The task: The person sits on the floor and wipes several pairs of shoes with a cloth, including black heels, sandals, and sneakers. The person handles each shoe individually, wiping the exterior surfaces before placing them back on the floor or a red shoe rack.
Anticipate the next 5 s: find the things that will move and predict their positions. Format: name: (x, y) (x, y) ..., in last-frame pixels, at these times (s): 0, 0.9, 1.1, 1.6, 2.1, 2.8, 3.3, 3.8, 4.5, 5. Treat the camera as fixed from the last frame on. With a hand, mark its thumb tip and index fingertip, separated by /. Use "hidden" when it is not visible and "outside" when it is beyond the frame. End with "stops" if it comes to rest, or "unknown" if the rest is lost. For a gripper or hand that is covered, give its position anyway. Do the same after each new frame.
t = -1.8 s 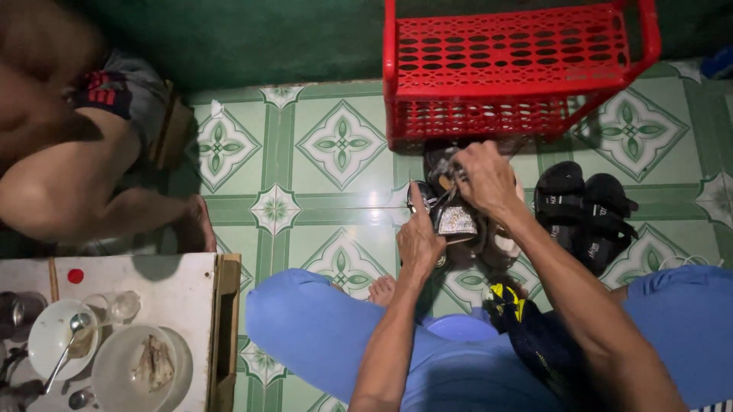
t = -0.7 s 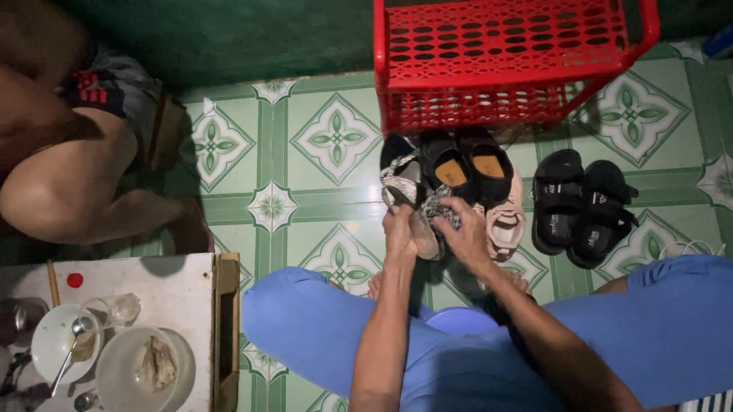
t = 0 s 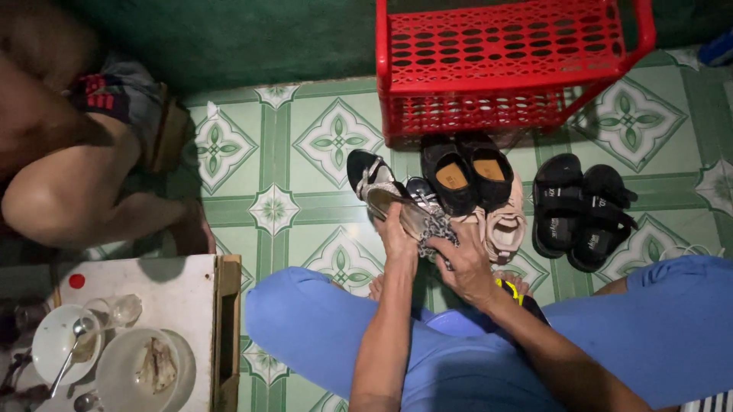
black heeled sandal with glittery silver strap: (389, 199) (417, 185) (423, 189) (426, 193) (414, 192) (409, 193) (411, 193) (419, 191) (444, 183) (481, 215)
black-and-white leopard-print cloth: (436, 235) (442, 216) (441, 218) (440, 221) (439, 225) (440, 226) (440, 226) (444, 210) (458, 203) (466, 170)
left hand: (403, 198)/(386, 202) (402, 195)/(404, 194) (409, 196)/(414, 195) (398, 196)/(425, 185) (387, 192)/(418, 182) (385, 183)/(408, 181) (387, 179)/(411, 180) (430, 212)/(425, 188) (434, 185)/(449, 187) (475, 217)/(466, 204)
right hand: (436, 254)/(429, 243) (437, 218)/(435, 204) (445, 214)/(444, 201) (447, 220)/(444, 211) (439, 231)/(429, 222) (449, 239)/(439, 223) (447, 243)/(437, 233) (450, 215)/(439, 206) (456, 203)/(450, 189) (479, 179)/(479, 160)

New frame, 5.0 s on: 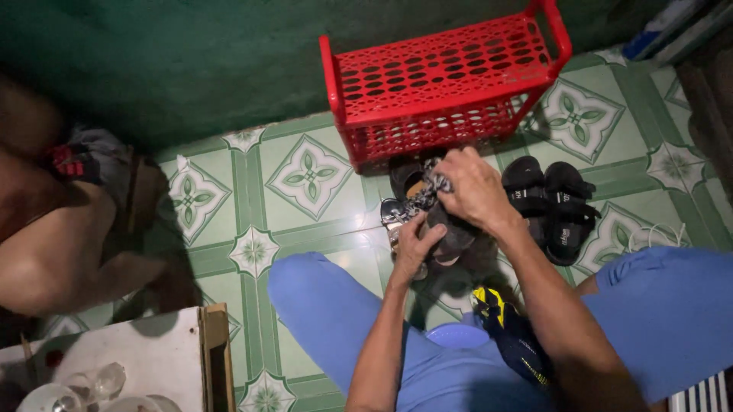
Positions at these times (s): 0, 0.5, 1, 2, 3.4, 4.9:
black heeled sandal with glittery silver strap: (450, 229) (456, 242) (456, 197) (424, 197) (390, 193) (384, 198)
black-and-white leopard-print cloth: (427, 189) (453, 205) (486, 172) (468, 196) (428, 217) (419, 216)
left hand: (445, 231)/(436, 218) (451, 239)/(434, 239) (415, 218)/(410, 209) (416, 218)/(413, 220) (364, 206)/(376, 214) (393, 208)/(401, 207)
right hand: (441, 196)/(438, 177) (457, 221)/(462, 186) (470, 186)/(486, 173) (454, 189)/(460, 195) (423, 234)/(427, 218) (419, 248)/(418, 230)

